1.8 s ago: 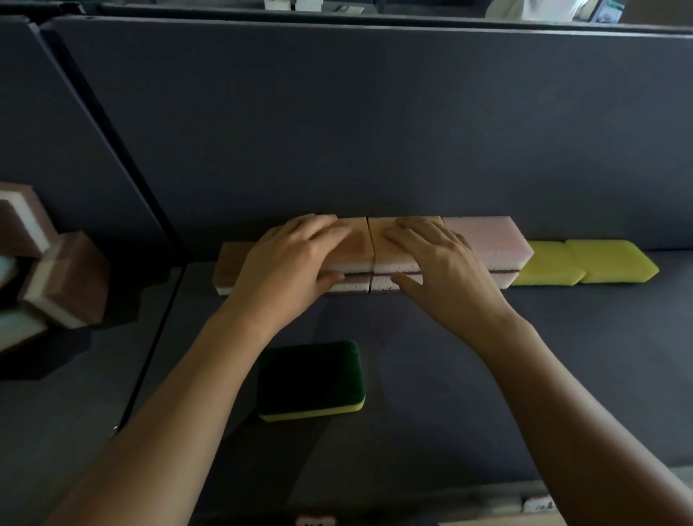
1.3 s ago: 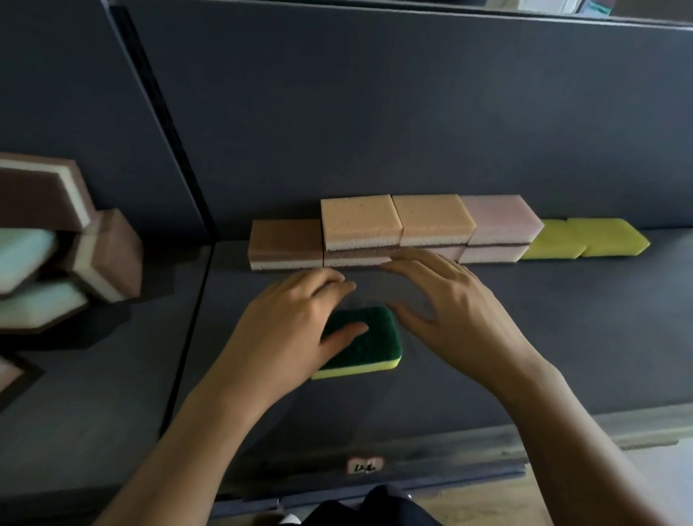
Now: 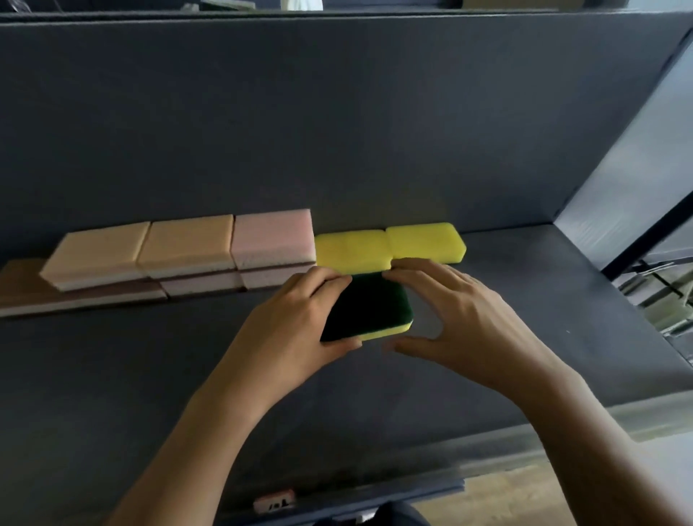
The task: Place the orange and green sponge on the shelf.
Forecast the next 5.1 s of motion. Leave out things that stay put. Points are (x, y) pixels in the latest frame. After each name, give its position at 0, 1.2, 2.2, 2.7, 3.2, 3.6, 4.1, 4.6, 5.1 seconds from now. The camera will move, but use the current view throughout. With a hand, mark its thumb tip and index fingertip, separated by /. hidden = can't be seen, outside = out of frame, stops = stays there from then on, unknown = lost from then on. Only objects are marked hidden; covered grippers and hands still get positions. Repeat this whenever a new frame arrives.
yellow sponge with dark green scouring side: (365, 308) (400, 297) (379, 252) (356, 239) stops
left hand: (361, 338)/(355, 275) (380, 340)/(373, 252) (310, 287)/(306, 237) (289, 288)/(297, 244) (290, 289)/(298, 244) (292, 288)/(298, 244) (326, 280)/(330, 238) (361, 278)/(362, 238) (203, 330)/(194, 293)
right hand: (385, 342)/(385, 274) (421, 289)/(419, 253) (378, 282)/(373, 240) (355, 261)/(351, 224) (345, 264)/(333, 223) (341, 267)/(329, 236) (380, 266)/(387, 211) (395, 281)/(408, 223) (232, 305)/(227, 257)

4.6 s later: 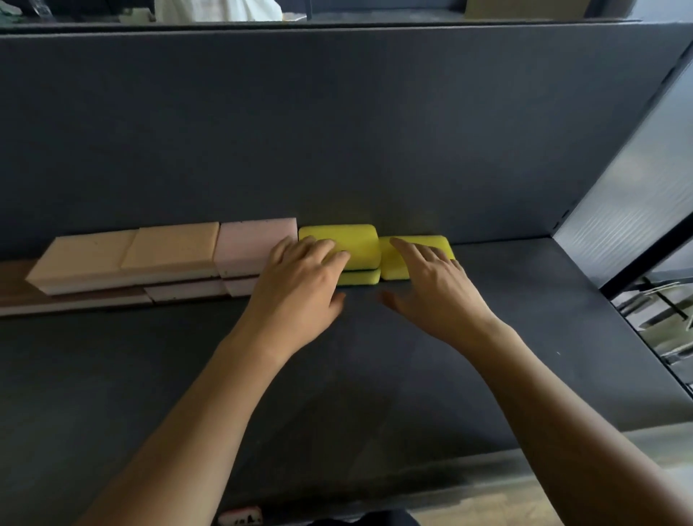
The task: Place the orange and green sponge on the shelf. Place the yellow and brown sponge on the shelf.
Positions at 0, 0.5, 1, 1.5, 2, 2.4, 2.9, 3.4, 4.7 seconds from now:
yellow sponge: hidden hidden outside outside outside outside outside outside (52, 396)
orange sponge with brown scouring side: hidden outside outside outside outside outside outside outside (134, 351)
left hand: (342, 291)/(346, 250) (172, 342)/(166, 304) outside outside outside outside outside outside (2, 463)/(14, 375)
right hand: (379, 295)/(395, 235) (200, 318)/(198, 269) outside outside outside outside outside outside outside/(23, 328)

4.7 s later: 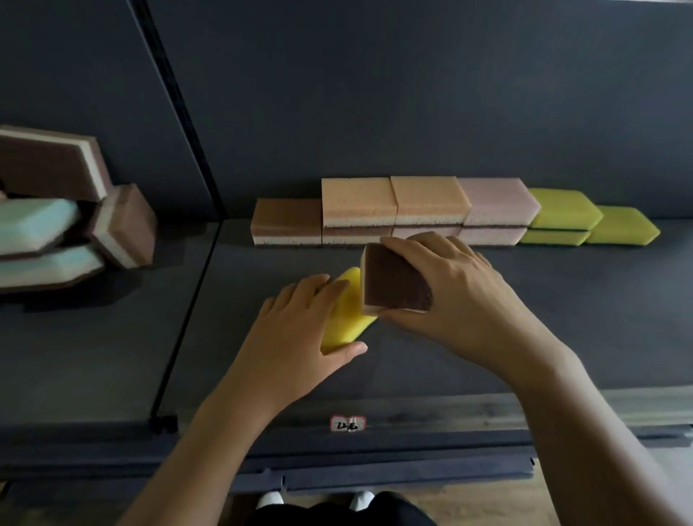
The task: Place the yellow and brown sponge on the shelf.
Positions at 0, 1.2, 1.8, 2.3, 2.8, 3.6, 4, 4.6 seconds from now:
orange sponge with brown scouring side: (398, 280) (301, 279) (309, 266) (294, 260) (273, 245) (283, 207) (290, 204) (289, 203)
left hand: (365, 347)/(345, 282) (256, 302)/(260, 247) (286, 305)/(282, 224) (286, 302)/(290, 226) (263, 279)/(269, 220) (282, 233)/(286, 177) (290, 233)/(297, 184) (289, 225)/(300, 189)
right hand: (375, 309)/(383, 240) (292, 308)/(305, 250) (308, 241)/(323, 226) (299, 294)/(321, 230) (320, 270)/(323, 208) (344, 226)/(336, 190) stops

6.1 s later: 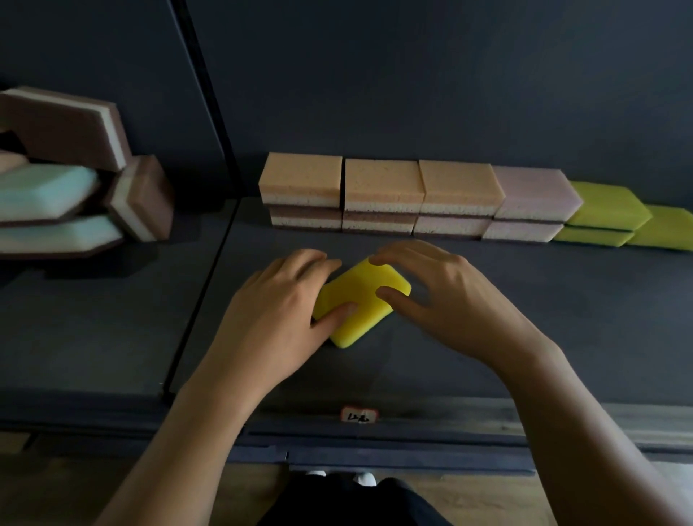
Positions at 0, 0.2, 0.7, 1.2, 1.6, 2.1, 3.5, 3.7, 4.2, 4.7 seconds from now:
yellow sponge: (358, 300) (362, 300) (379, 288) (546, 264) (665, 266) outside (668, 213) (663, 214) (666, 214) (685, 209)
left hand: (354, 301)/(335, 262) (365, 309)/(340, 268) (372, 317)/(368, 265) (564, 289)/(557, 231) outside/(691, 227) outside (650, 247)/(644, 206) (647, 248)/(641, 208) (649, 246)/(645, 205) (628, 244)/(611, 209)
right hand: (380, 290)/(371, 257) (379, 293)/(374, 258) (413, 286)/(413, 248) (603, 259)/(594, 222) outside outside (678, 231)/(674, 196) (667, 239)/(666, 195) (662, 227)/(657, 195) (676, 223)/(672, 196)

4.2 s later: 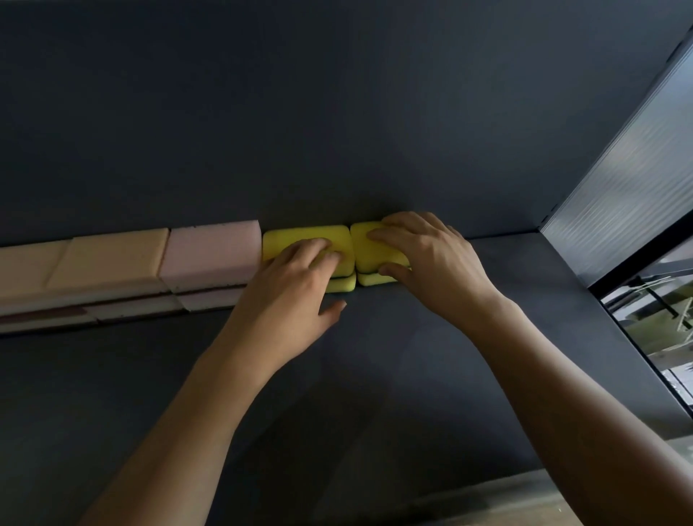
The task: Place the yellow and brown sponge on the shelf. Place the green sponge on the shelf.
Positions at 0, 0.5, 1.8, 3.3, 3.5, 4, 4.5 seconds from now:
yellow sponge: (392, 247) (405, 242) stops
mint green sponge: outside outside outside outside outside (25, 377) (196, 374)
mint green sponge: outside outside outside outside outside outside (11, 462)
left hand: (344, 299)/(341, 251) (252, 325)/(245, 280) outside outside outside outside outside
right hand: (381, 266)/(371, 231) (294, 293)/(288, 261) outside outside outside outside outside

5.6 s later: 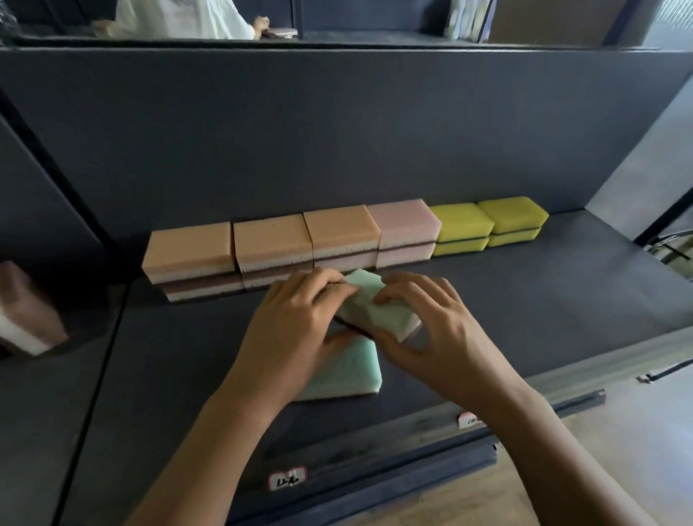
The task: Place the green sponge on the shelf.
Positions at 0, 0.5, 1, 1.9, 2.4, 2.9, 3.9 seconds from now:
mint green sponge: (378, 304) (391, 304) (417, 297) (425, 278) (423, 276) (417, 268) (424, 266)
left hand: (348, 321)/(351, 290) (373, 336)/(369, 289) (409, 328)/(393, 291) (403, 309)/(395, 283) (398, 307)/(386, 292) (396, 306)/(386, 293) (355, 405)/(343, 320)
right hand: (375, 334)/(378, 299) (410, 334)/(405, 305) (415, 339)/(407, 292) (427, 305)/(417, 273) (423, 303)/(410, 275) (418, 295)/(404, 267) (373, 330)/(362, 300)

